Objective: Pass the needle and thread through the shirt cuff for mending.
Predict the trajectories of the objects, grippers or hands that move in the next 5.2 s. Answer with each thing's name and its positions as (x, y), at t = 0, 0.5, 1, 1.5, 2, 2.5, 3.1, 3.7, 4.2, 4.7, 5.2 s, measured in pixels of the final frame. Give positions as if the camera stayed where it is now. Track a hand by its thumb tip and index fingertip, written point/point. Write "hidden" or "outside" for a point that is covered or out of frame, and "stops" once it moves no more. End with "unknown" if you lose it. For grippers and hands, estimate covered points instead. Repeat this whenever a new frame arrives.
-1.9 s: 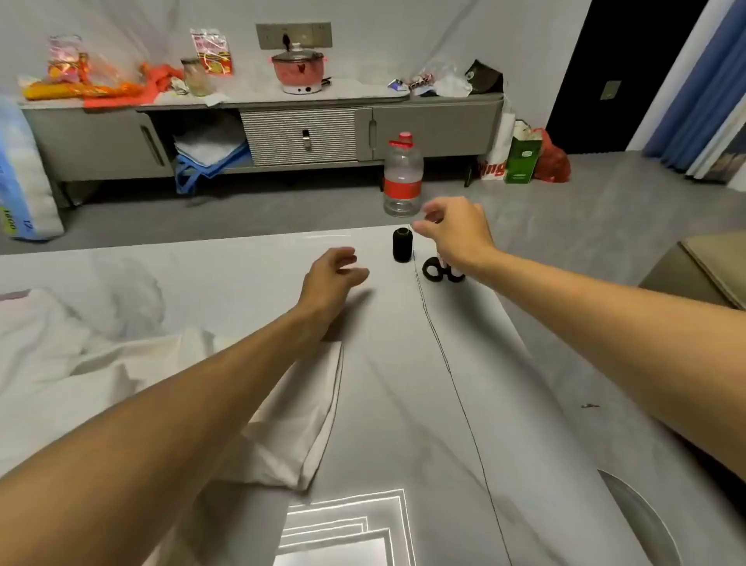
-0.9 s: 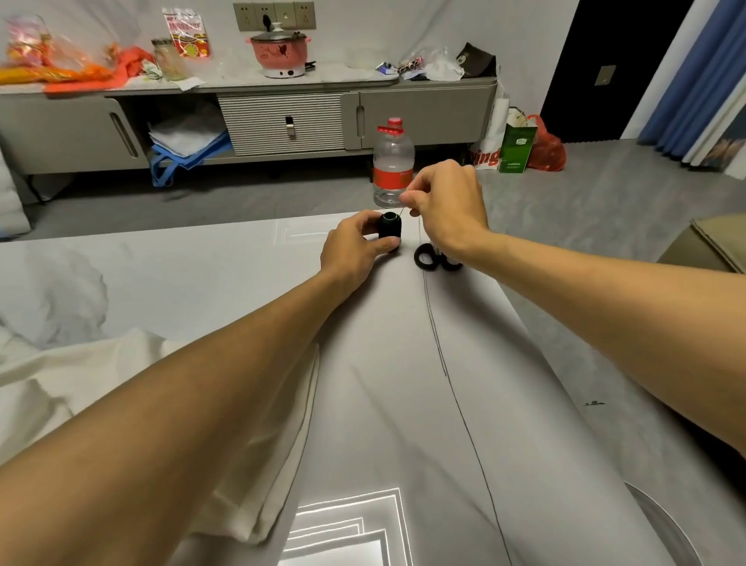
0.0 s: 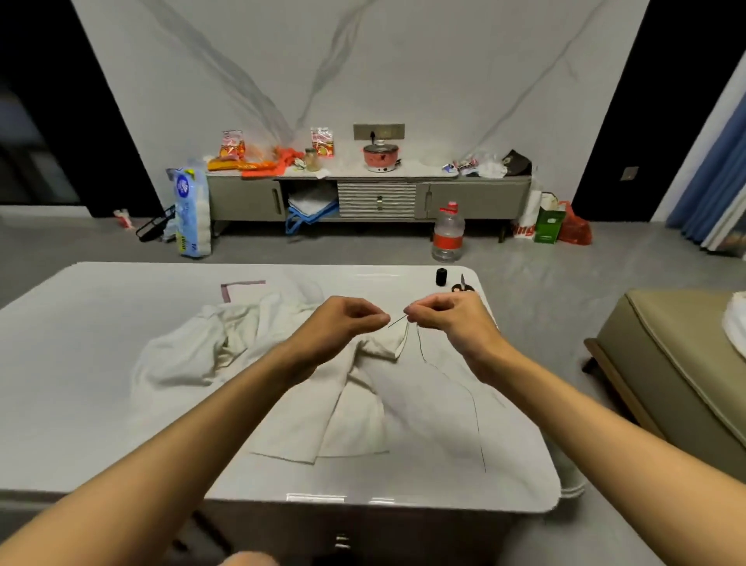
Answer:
white short-sleeved shirt: (268, 344) (268, 344) (268, 344) (268, 344) (268, 344) (268, 344) (265, 382) (267, 374) (261, 372) (260, 371) (268, 356)
sewing needle with black thread: (397, 320) (380, 366) (363, 358) (357, 376) (404, 368) (345, 350) (347, 342) (349, 338) (365, 335) (369, 351) (379, 358)
left hand: (387, 324)/(390, 328) (371, 370)/(375, 376) (355, 359)/(352, 361) (351, 368)/(348, 363) (311, 399)/(305, 391) (320, 389)/(317, 381) (327, 395)/(325, 393) (333, 405)/(339, 399) (361, 380)/(348, 378) (379, 410)/(356, 385) (331, 384)/(332, 371)
right hand: (406, 314)/(404, 316) (388, 357)/(385, 361) (383, 330)/(370, 340) (366, 383)/(364, 397) (410, 370)/(408, 380) (353, 352)/(349, 356) (352, 350)/(351, 353) (356, 346)/(353, 349) (370, 347)/(366, 349) (376, 355)/(375, 359) (386, 361)/(380, 368)

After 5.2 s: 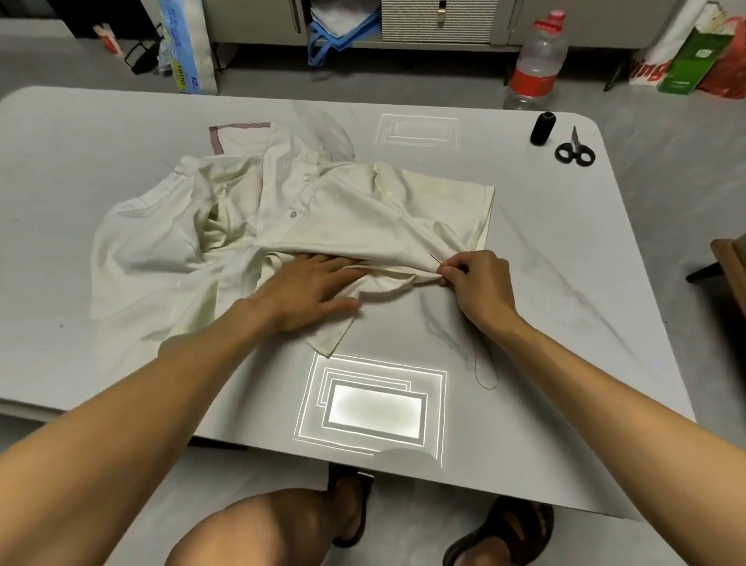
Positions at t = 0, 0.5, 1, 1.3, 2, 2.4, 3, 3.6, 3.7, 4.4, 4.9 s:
white short-sleeved shirt: (286, 233) (276, 255) (280, 258) (276, 252) (281, 242) (282, 271) (285, 266) (284, 275) (279, 277) stops
sewing needle with black thread: (436, 260) (413, 266) (415, 232) (426, 230) (429, 237) (439, 295) (351, 361) (340, 383) (352, 380) (343, 387) (340, 398)
left hand: (359, 296)/(362, 273) (334, 332)/(354, 318) (413, 340)/(377, 326) (364, 339)/(359, 333) (311, 330)/(309, 325) (286, 362)/(291, 354) (186, 321)/(178, 315) (171, 315)/(155, 301) (186, 329)/(175, 319) (188, 327)/(191, 312) (178, 308)/(176, 310)
right hand: (447, 266)/(436, 276) (423, 273)/(416, 278) (423, 246)/(418, 250) (433, 244)/(428, 247) (439, 255)/(433, 257) (447, 299)/(437, 305) (360, 362)/(358, 365) (355, 381)/(350, 387) (362, 388)/(360, 398) (349, 405)/(344, 411) (346, 410)/(339, 418)

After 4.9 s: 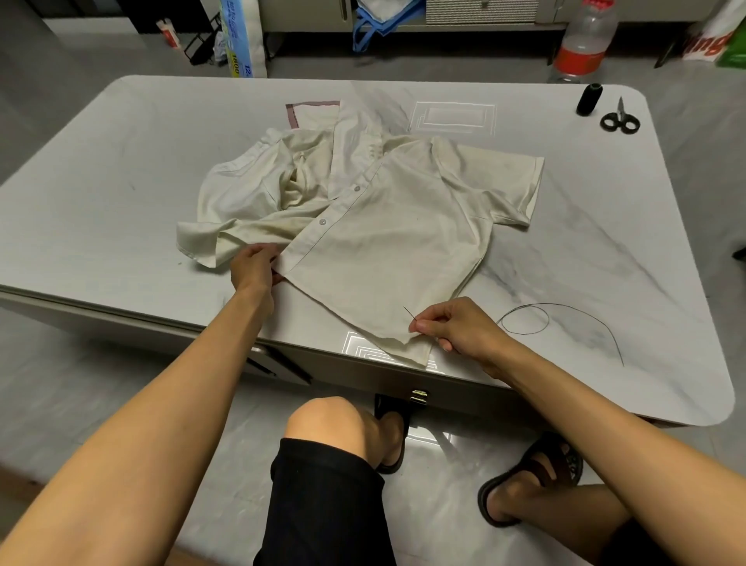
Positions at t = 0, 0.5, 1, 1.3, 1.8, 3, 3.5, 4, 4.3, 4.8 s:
white short-sleeved shirt: (359, 216) (361, 215) (358, 223) (358, 222) (362, 225) (371, 179) (376, 190) (379, 202) (379, 213) (383, 221)
sewing needle with black thread: (410, 314) (412, 312) (417, 315) (417, 331) (483, 281) (434, 228) (457, 249) (443, 261) (441, 266) (435, 266)
left hand: (274, 248)/(274, 248) (266, 249)/(271, 243) (255, 260)/(263, 241) (268, 263)/(257, 242) (433, 313)/(425, 297) (343, 245)/(343, 212) (340, 290)/(352, 269) (349, 292)/(348, 291) (342, 298)/(347, 290) (347, 326)/(353, 315)
right hand: (415, 322)/(409, 330) (416, 320)/(411, 328) (423, 323)/(419, 332) (423, 338)/(421, 343) (491, 274)/(486, 278) (444, 234)/(439, 241) (463, 257)/(456, 260) (450, 268)/(445, 272) (450, 273)/(442, 279) (441, 274)/(437, 277)

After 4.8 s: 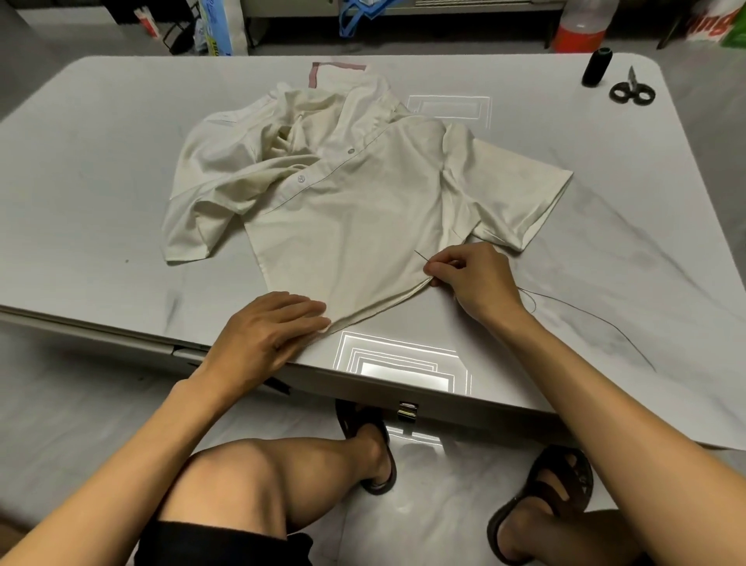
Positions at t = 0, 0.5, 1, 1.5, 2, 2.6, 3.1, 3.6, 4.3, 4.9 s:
white short-sleeved shirt: (350, 198) (357, 197) (364, 196) (362, 194) (360, 190) (355, 185) (345, 184) (342, 188) (349, 197) (348, 193)
sewing needle with black thread: (422, 257) (426, 245) (429, 239) (428, 237) (428, 234) (433, 278) (413, 282) (410, 282) (405, 281) (405, 275)
left hand: (316, 331)/(325, 317) (323, 318)/(330, 305) (388, 289)/(399, 278) (395, 273)/(410, 262) (403, 267)/(413, 260) (343, 312)/(348, 306) (276, 281)/(278, 274) (307, 308)/(306, 287) (399, 279)/(391, 280) (393, 278)/(393, 275)
right hand: (429, 266)/(424, 270) (433, 255)/(423, 260) (433, 252)/(426, 255) (434, 249)/(428, 253) (435, 245)/(430, 251) (434, 288)/(430, 289) (419, 282)/(417, 285) (415, 282)/(415, 283) (414, 281)/(413, 282) (419, 274)/(413, 276)

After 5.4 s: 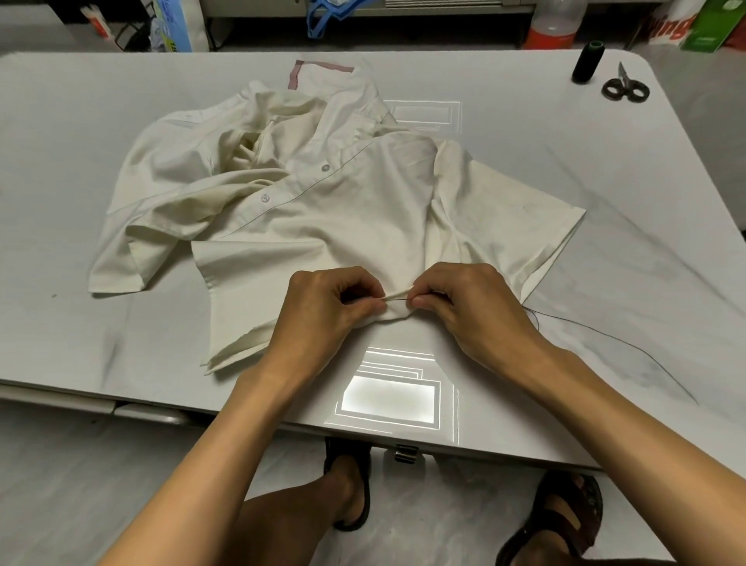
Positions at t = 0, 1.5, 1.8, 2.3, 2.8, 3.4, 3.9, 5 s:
sewing needle with black thread: (396, 299) (385, 309) (386, 310) (386, 309) (390, 302) (397, 293) (396, 298) (401, 271)
left hand: (382, 306)/(381, 303) (378, 300)/(379, 307) (379, 300)/(379, 307) (379, 300)/(377, 307) (377, 295)/(376, 297) (385, 290)/(379, 291) (381, 291)/(381, 289) (391, 287)/(384, 289)
right hand: (413, 298)/(408, 301) (407, 322)/(386, 328) (408, 322)/(386, 326) (406, 322)/(384, 328) (402, 314)/(387, 321) (403, 303)/(390, 311) (418, 311)/(404, 301) (405, 286)/(402, 289)

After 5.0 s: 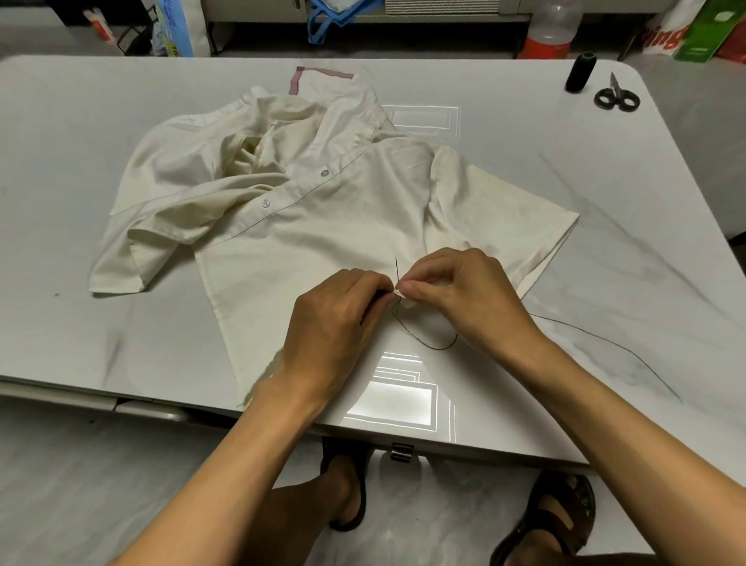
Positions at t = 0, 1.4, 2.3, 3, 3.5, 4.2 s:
white short-sleeved shirt: (326, 216) (329, 218) (351, 211) (358, 208) (358, 208) (361, 219)
sewing needle with black thread: (397, 272) (444, 219) (496, 247) (436, 217) (452, 223) (415, 247)
left hand: (387, 288)/(380, 290) (361, 317)/(359, 323) (355, 293)/(353, 280) (427, 257)/(439, 260) (436, 247)/(446, 258) (406, 266)/(416, 277)
right hand: (401, 287)/(398, 290) (441, 237)/(428, 242) (503, 257)/(490, 266) (433, 244)/(430, 239) (467, 256)/(459, 251) (523, 342)/(519, 347)

